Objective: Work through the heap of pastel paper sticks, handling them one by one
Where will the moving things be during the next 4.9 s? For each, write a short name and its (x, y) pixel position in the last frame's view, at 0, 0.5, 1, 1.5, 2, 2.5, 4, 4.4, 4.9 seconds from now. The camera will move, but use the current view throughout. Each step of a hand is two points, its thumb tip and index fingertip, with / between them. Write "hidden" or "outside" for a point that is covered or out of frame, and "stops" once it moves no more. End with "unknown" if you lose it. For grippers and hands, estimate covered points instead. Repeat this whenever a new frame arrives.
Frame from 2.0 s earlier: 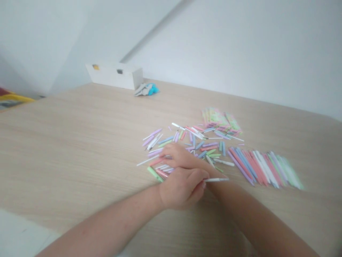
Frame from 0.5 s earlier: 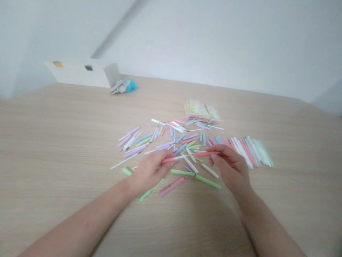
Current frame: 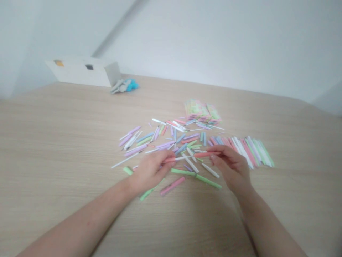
coral pink tube: (207, 154) (202, 156) (203, 158) (203, 158) (202, 158) (203, 158) (203, 160) stops
right hand: (211, 155)/(208, 152) (204, 160)/(201, 154) (204, 161)/(202, 156) (204, 160)/(201, 156) (205, 161)/(202, 156) (204, 159)/(201, 156) (203, 160)/(203, 160) (203, 163)/(201, 160) (203, 163)/(200, 161)

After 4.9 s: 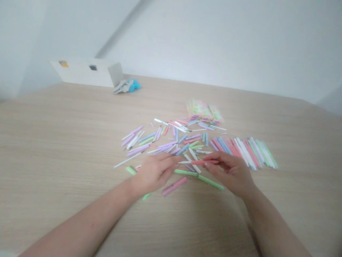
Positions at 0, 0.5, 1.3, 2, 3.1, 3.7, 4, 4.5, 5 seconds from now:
thin white stick: (185, 162) (185, 162) (185, 163) (187, 164) (188, 166) (188, 166) (188, 167) stops
coral pink tube: (205, 162) (205, 162) (205, 163) (205, 164) (207, 168) (206, 167) (205, 168) (205, 172) (205, 173)
left hand: (175, 166)/(183, 161) (175, 167)/(183, 161) (175, 167)/(183, 161) (175, 169)/(183, 162) (181, 174)/(183, 165) (180, 174)/(183, 166) (182, 176)/(182, 166) (182, 177)/(183, 167) (181, 177)/(183, 169)
right hand: (206, 163)/(203, 161) (204, 164)/(201, 160) (204, 165)/(200, 162) (203, 166)/(199, 163) (202, 170)/(199, 164) (201, 169)/(198, 167) (200, 169)/(196, 167) (197, 173)/(193, 171) (196, 174)/(194, 173)

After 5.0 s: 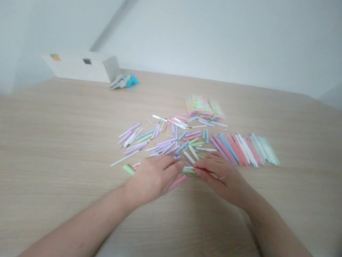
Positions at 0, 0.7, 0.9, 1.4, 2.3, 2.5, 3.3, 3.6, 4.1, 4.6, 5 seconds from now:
coral pink tube: (206, 171) (206, 171) (206, 171) (203, 174) (205, 170) (205, 170) (204, 167) (204, 167) (204, 167) (203, 166) (211, 157)
left hand: (181, 176)/(182, 168) (181, 176)/(183, 168) (181, 176)/(183, 168) (182, 176)/(183, 168) (183, 177)/(187, 168) (182, 176)/(187, 168) (185, 179)/(192, 168) (185, 179)/(192, 169) (184, 180)/(192, 168) (185, 179)/(190, 165) (184, 176)/(191, 163)
right hand: (197, 173)/(194, 172) (197, 173)/(193, 172) (196, 173)/(193, 170) (194, 173)/(186, 168) (200, 173)/(191, 168) (200, 172)/(196, 169) (200, 169)/(195, 168) (200, 170)/(195, 168) (198, 169)/(194, 168) (197, 167)/(194, 162) (206, 159)/(207, 157)

